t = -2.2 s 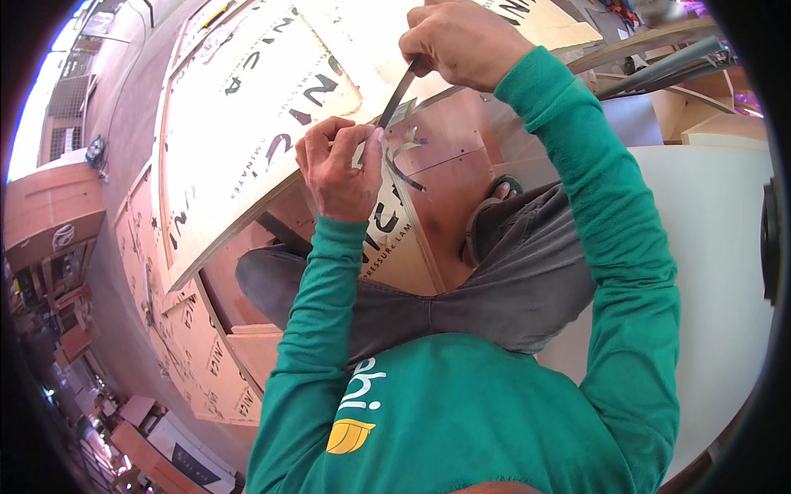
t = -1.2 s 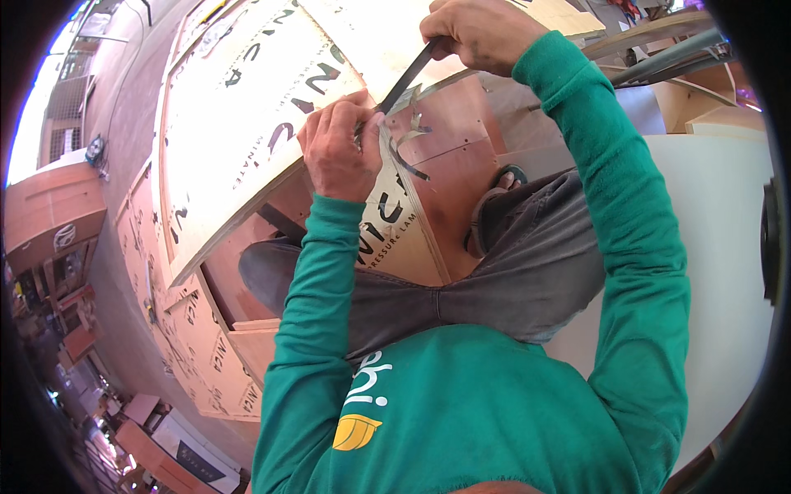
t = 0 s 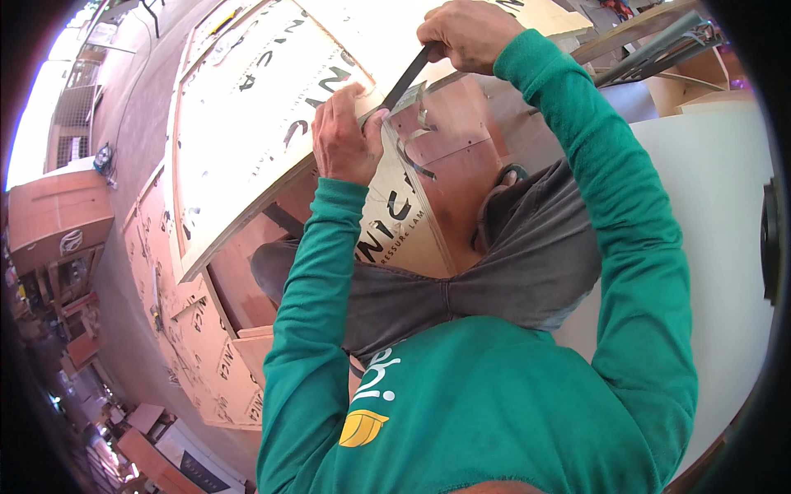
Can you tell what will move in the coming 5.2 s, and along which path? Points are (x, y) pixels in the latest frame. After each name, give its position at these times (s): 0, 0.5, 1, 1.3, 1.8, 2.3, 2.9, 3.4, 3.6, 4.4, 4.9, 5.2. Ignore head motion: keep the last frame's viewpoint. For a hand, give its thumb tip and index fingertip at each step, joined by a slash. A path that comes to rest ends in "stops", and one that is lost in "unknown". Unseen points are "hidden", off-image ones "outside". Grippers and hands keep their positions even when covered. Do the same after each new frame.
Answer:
flat dark metal blade: (407, 78) (405, 80) (404, 78) (409, 85) (407, 80) (414, 85) (412, 84) (408, 84) (412, 86) (421, 74) (425, 72) (428, 76)
left hand: (378, 111)/(364, 88) (377, 119)/(375, 84) (378, 118)/(378, 83) (376, 119)/(377, 83) (378, 118)/(378, 83) (377, 118)/(379, 84) (381, 116)/(377, 84) (381, 118)/(379, 84) (378, 119)/(378, 85) (385, 113)/(374, 78) (387, 110)/(387, 78) (386, 110)/(389, 79)
right hand: (448, 53)/(444, 51) (446, 57)/(439, 56) (440, 54)/(434, 54) (448, 60)/(444, 59) (441, 54)/(441, 57) (451, 61)/(450, 60) (449, 59)/(449, 59) (444, 57)/(442, 58) (447, 63)/(446, 61) (449, 44)/(446, 42) (461, 47)/(458, 44) (469, 52)/(466, 49)

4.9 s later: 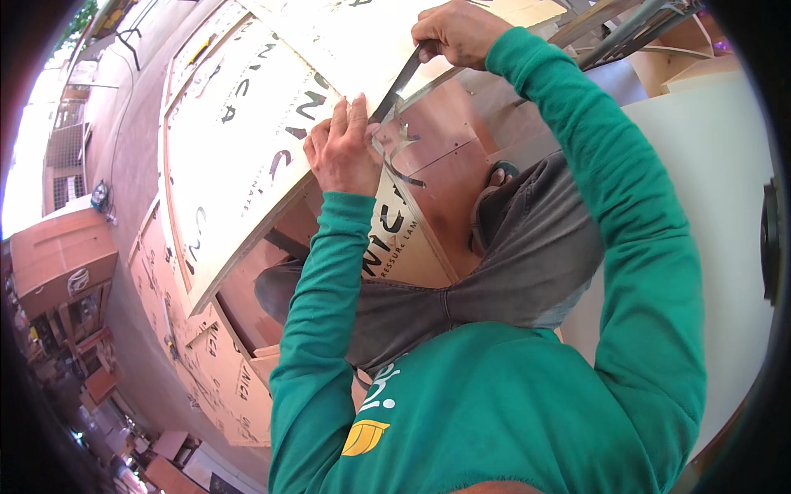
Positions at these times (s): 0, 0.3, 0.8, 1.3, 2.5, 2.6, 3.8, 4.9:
flat dark metal blade: (399, 83) (403, 87) (401, 75) (391, 78) (397, 82) (399, 82) (404, 86) (413, 66)
left hand: (366, 126)/(362, 95) (365, 126)/(364, 95) (376, 120)/(356, 89) (377, 121)/(359, 89) (377, 123)/(360, 92) (378, 123)/(360, 92) (375, 121)/(358, 92) (394, 108)/(375, 78)
right hand: (432, 52)/(429, 49) (441, 56)/(437, 53) (423, 41)/(426, 31) (408, 31)/(405, 29) (413, 47)/(424, 36) (410, 47)/(422, 36) (427, 50)/(442, 40) (422, 32)/(437, 17)

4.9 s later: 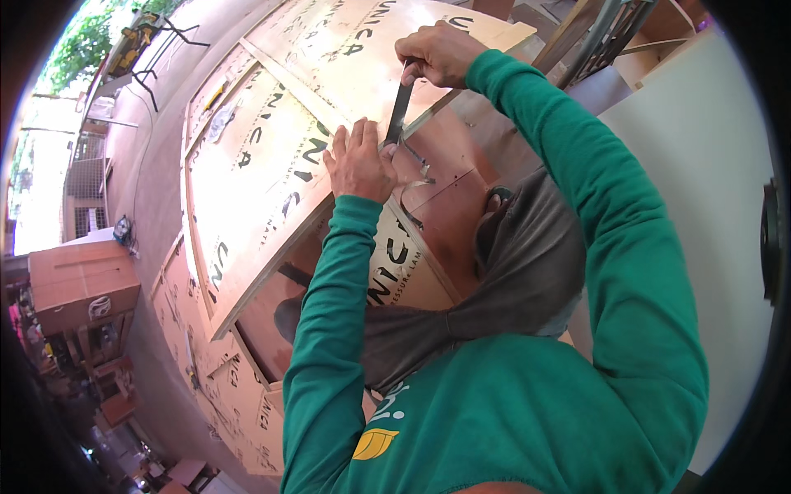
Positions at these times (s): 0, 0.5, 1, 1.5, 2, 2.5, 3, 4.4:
left hand: (388, 149)/(369, 123) (381, 150)/(369, 126) (386, 149)/(372, 127) (386, 149)/(373, 124) (384, 151)/(371, 122) (385, 147)/(372, 122) (386, 149)/(372, 122) (392, 142)/(384, 115)
right hand: (402, 77)/(414, 61) (412, 77)/(426, 66) (422, 80)/(433, 67) (393, 75)/(403, 60) (399, 83)/(413, 66) (417, 78)/(428, 66) (406, 80)/(419, 64) (417, 77)/(428, 60)

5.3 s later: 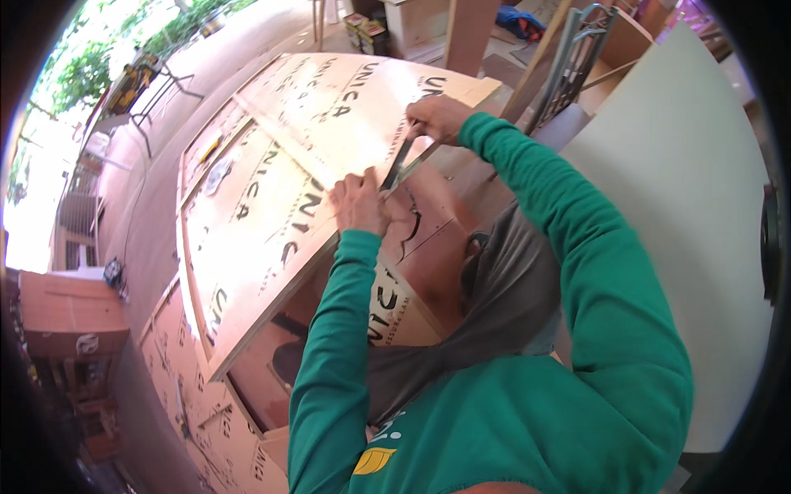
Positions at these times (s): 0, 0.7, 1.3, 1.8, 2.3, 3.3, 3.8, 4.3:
left hand: (381, 194)/(372, 173) (378, 199)/(372, 182) (383, 193)/(369, 178) (387, 204)/(372, 198) (394, 192)/(374, 172) stops
right hand: (408, 136)/(415, 125) (406, 136)/(415, 123) (402, 128)/(410, 118) (407, 126)/(410, 120) (404, 117)/(419, 109) (400, 101)/(414, 107) (367, 108)/(382, 110) (408, 106)/(418, 113)

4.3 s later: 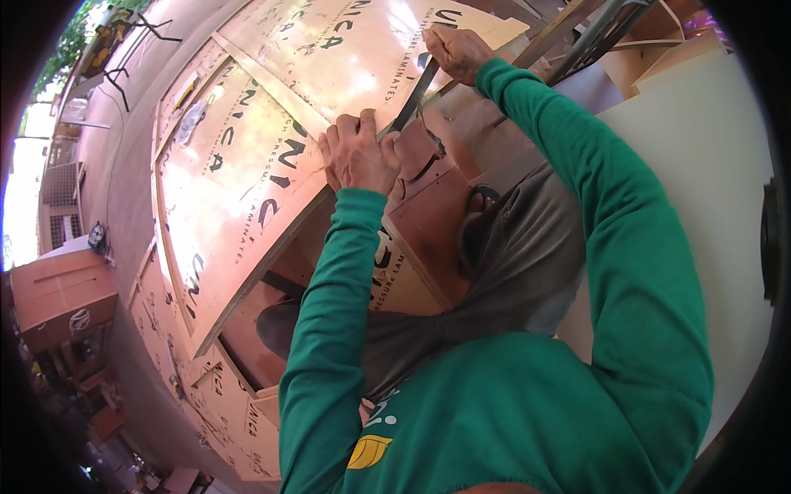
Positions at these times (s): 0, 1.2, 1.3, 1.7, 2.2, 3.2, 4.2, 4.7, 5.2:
flat dark metal blade: (417, 95) (406, 87) (410, 80) (421, 78) (418, 84) (427, 86) (419, 77) (428, 73) (444, 74)
left hand: (389, 135)/(371, 113) (395, 128)/(373, 107) (398, 122)/(377, 103) (403, 120)/(382, 104) (403, 125)/(383, 102) (403, 124)/(385, 104) (409, 118)/(391, 88) (413, 115)/(393, 97) (420, 113)/(396, 97)
right hand: (421, 36)/(431, 45) (397, 25)/(409, 32) (407, 17)/(417, 24) (419, 16)/(428, 26) (410, 19)/(424, 33) (427, 24)/(435, 34) (406, 4)/(418, 12) (424, 2)/(428, 15) (453, 14)/(456, 24)

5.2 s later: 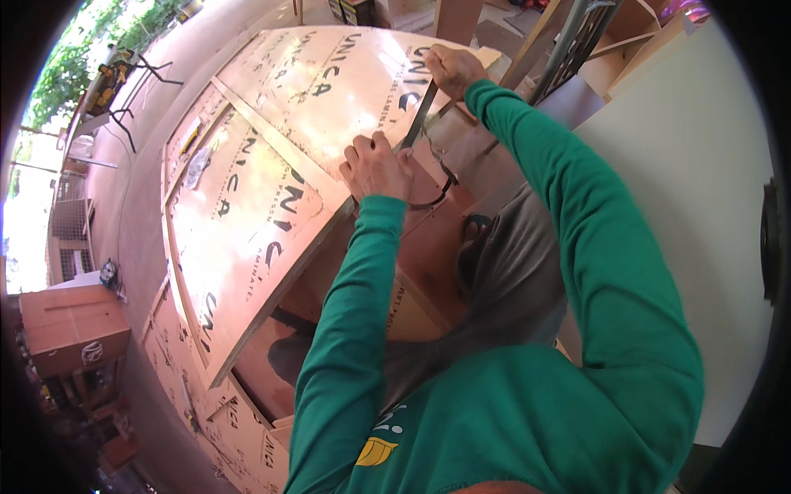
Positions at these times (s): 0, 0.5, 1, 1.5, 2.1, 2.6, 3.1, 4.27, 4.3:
flat dark metal blade: (421, 114) (417, 104) (429, 108) (434, 102) (435, 97) (438, 98) (440, 90) (435, 97) (433, 98)
left hand: (403, 154)/(379, 141) (406, 143)/(387, 126) (410, 147)/(390, 137) (417, 137)/(395, 126) (424, 130)/(399, 122) (423, 132)/(400, 126) (431, 123)/(403, 116) (425, 130)/(397, 124) (424, 130)/(395, 125)
right hand: (423, 54)/(429, 62) (405, 38)/(417, 50) (432, 54)/(436, 57) (432, 56)/(451, 64) (435, 34)/(444, 45) (438, 40)/(443, 44) (436, 31)/(444, 39) (438, 38)/(447, 45) (437, 39)/(446, 46)

